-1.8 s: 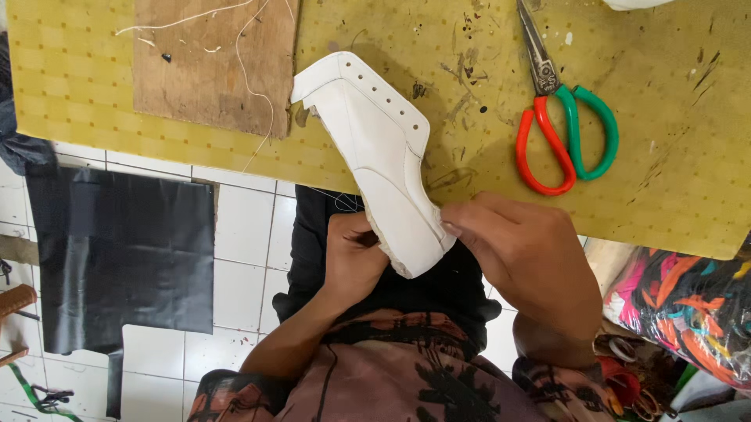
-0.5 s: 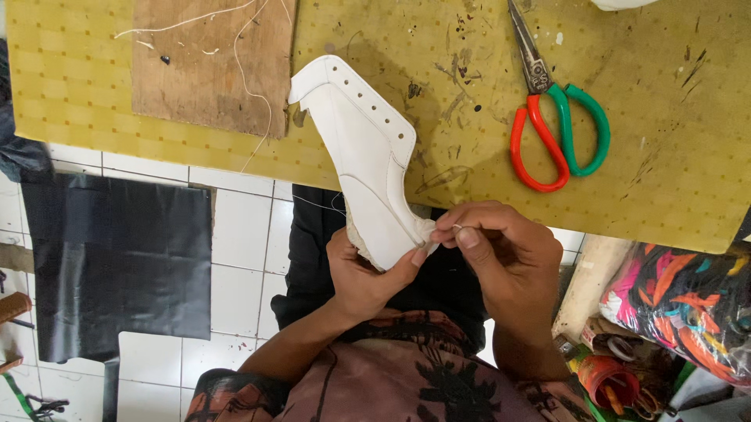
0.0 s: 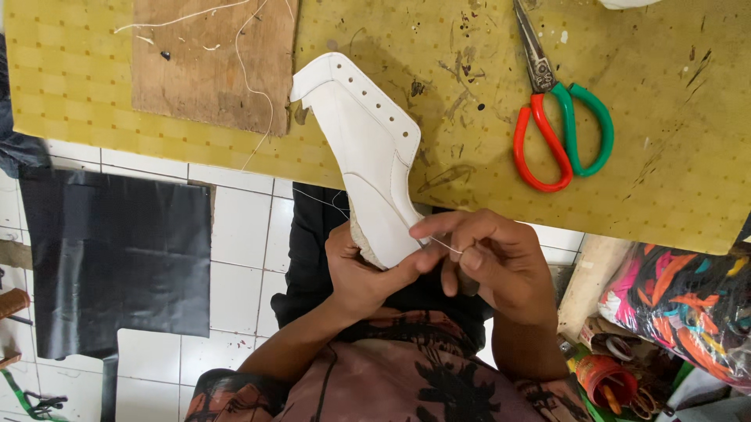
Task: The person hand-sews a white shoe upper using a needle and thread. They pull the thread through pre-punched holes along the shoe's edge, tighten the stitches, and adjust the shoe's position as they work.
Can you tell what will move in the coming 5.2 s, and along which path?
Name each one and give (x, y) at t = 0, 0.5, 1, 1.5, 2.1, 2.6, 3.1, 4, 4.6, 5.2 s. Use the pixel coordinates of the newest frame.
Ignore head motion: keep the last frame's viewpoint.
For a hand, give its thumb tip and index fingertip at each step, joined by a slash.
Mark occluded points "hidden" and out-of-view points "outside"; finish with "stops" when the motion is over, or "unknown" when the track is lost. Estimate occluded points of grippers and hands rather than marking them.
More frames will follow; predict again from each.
white shoe upper: (370, 155) (372, 157) (376, 149) (380, 152) (398, 154) (395, 152) (385, 154) (385, 155) (401, 159) (388, 159)
white sewing thread: (446, 245) (447, 231) (444, 246) (422, 225) (425, 241) (433, 246) (426, 223) (420, 218) (421, 237) (430, 225)
dark-handled sewing awl: (469, 279) (483, 275) (495, 271) (494, 255) (491, 237) (503, 247) (494, 248) (477, 249) hidden hidden
left hand: (425, 260)/(404, 243) (432, 251)/(380, 277) (412, 247)/(390, 268) (398, 249)/(383, 254) (386, 253)/(390, 245) (379, 254)/(379, 244) (388, 261)/(381, 259) (383, 260)/(382, 254) (384, 263)/(388, 252) (414, 266)/(398, 271)
right hand: (466, 260)/(457, 260) (458, 233)/(455, 241) (452, 302)/(453, 263) (428, 230)/(428, 196) (440, 251)/(466, 200) (452, 265)/(456, 232) (440, 235)/(425, 231) (428, 236)/(415, 228) (432, 243)/(421, 245) (449, 241)/(435, 238)

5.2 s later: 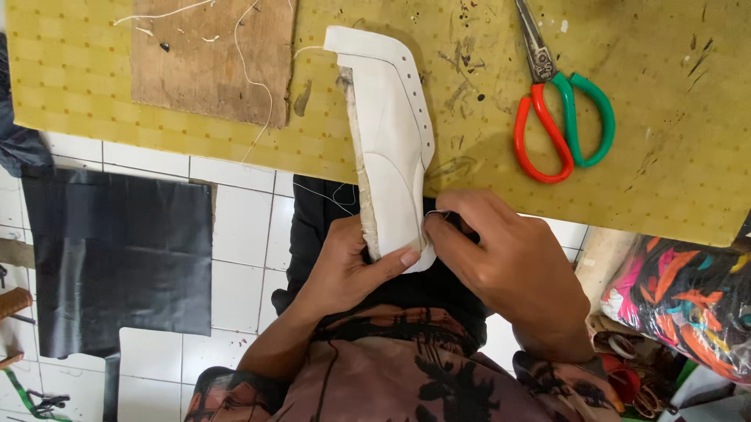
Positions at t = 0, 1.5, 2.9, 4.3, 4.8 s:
white shoe upper: (390, 148) (384, 149) (386, 150) (390, 143) (411, 157)
white sewing thread: (432, 213) (420, 222) (430, 210) (442, 253) (321, 198)
dark-handled sewing awl: hidden hidden hidden (498, 254) (464, 235)
left hand: (416, 256)/(399, 262) (403, 247)/(397, 245) (409, 249)/(395, 251) (407, 250)/(385, 262) (380, 245)/(379, 249)
right hand: (451, 230)/(437, 227) (429, 223)/(426, 195) (440, 235)/(438, 227) (448, 273)/(445, 268) (417, 252)/(433, 160)

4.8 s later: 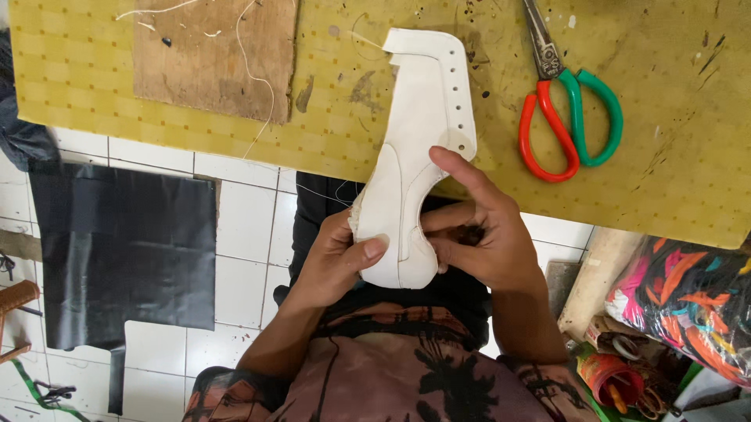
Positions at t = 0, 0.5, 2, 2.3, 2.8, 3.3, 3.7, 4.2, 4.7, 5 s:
white shoe upper: (414, 155) (402, 151) (431, 177) (432, 177) (430, 178) (429, 180) (414, 174) (377, 164) (374, 160) (372, 160)
white sewing thread: (323, 195) (319, 193) (433, 254) (434, 268) (427, 274) (427, 283) (445, 262) (450, 223) (446, 170) (443, 182)
dark-handled sewing awl: (467, 234) (503, 263) (460, 269) (461, 288) (480, 265) (473, 275) (460, 277) (607, 291) (468, 257) (469, 258)
left hand: (382, 243)/(381, 248) (356, 244)/(368, 233) (375, 240)/(391, 244) (372, 241)/(384, 249) (366, 239)/(376, 252) (374, 241)/(384, 254) (345, 233)/(358, 246) (334, 260)/(369, 229) (323, 217)/(322, 250) (322, 212)/(334, 235)
right hand: (419, 250)/(436, 157) (499, 252)/(526, 198) (457, 260)/(499, 211) (446, 284)/(483, 220) (435, 291)/(437, 293) (445, 304)/(436, 302) (498, 293)/(488, 298) (587, 238)/(592, 238) (429, 256)/(440, 223) (425, 266)/(437, 232)

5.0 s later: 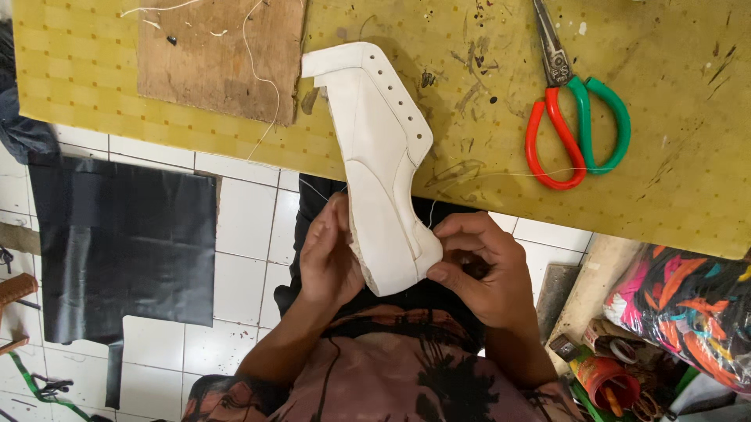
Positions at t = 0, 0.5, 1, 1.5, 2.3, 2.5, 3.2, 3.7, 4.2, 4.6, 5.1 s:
white shoe upper: (378, 164) (377, 180) (375, 174) (375, 174) (367, 176) (368, 177) (364, 186) (369, 187) (369, 188) (374, 186) (383, 184)
white sewing thread: (448, 188) (460, 208) (486, 218) (482, 219) (475, 235) (474, 231) (434, 219) (413, 207) (412, 203) (319, 199) (327, 195)
left hand: (326, 215)/(338, 239) (378, 261)/(384, 263) (388, 250)/(369, 265) (335, 215)/(334, 240) (377, 265)/(380, 253) (377, 267)/(379, 257) (383, 268)/(359, 278) (382, 272)/(370, 276) (384, 276)/(380, 270) (394, 270)/(382, 272) (408, 263)/(394, 268)
right hand: (429, 272)/(441, 238) (434, 264)/(424, 213) (437, 253)/(441, 250) (434, 251)/(434, 250) (411, 268)/(412, 269) (411, 269)/(412, 269) (419, 371)/(407, 337) (449, 291)/(418, 270) (454, 288)/(416, 270) (460, 280)/(423, 264) (438, 266)/(449, 273)

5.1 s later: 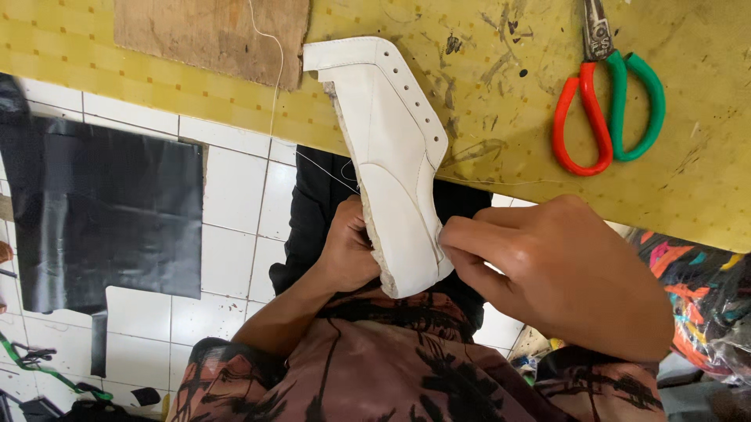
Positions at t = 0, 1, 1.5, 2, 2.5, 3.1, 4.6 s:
white shoe upper: (393, 164) (392, 160) (389, 154) (387, 159) (388, 164) (375, 170) (369, 144)
white sewing thread: (329, 173) (335, 175) (340, 196) (331, 182) (329, 184) (324, 181) (409, 210)
left hand: (415, 250)/(399, 254) (418, 235)/(421, 236) (415, 248)/(416, 239) (405, 241)/(403, 247) (408, 250)/(408, 246) (363, 247)/(363, 270) (361, 251)/(334, 227)
right hand: (453, 257)/(463, 264) (502, 249)/(480, 244) (469, 244)/(460, 235) (470, 232)/(453, 237) (469, 234)/(456, 249) (441, 252)/(428, 249) (411, 218)/(470, 215)

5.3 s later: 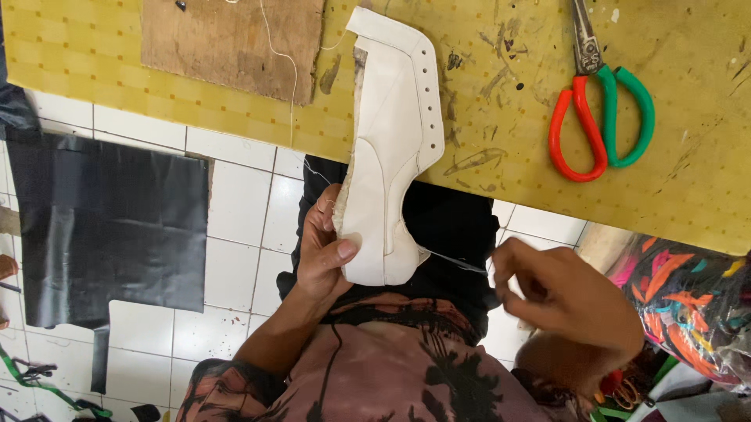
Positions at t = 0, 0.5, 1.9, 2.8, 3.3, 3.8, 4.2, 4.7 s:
white shoe upper: (387, 148) (393, 143) (380, 162) (322, 130) (308, 123) (317, 126) (321, 126) (313, 124)
white sewing thread: (452, 260) (331, 177) (327, 176) (357, 254) (351, 249) (356, 241) stops
left hand: (355, 247)/(339, 229) (366, 214)/(380, 212) (377, 254)/(374, 249) (476, 279)/(464, 262) (480, 281)/(449, 260) (474, 272)/(446, 259) (467, 260)/(459, 256) (479, 276)/(444, 251)
right hand: (513, 309)/(502, 295) (423, 256)/(432, 223) (415, 256)/(411, 255) (357, 96)/(350, 95) (334, 99)/(332, 108) (360, 90)/(347, 93) (367, 85)/(354, 87) (355, 95)/(344, 92)

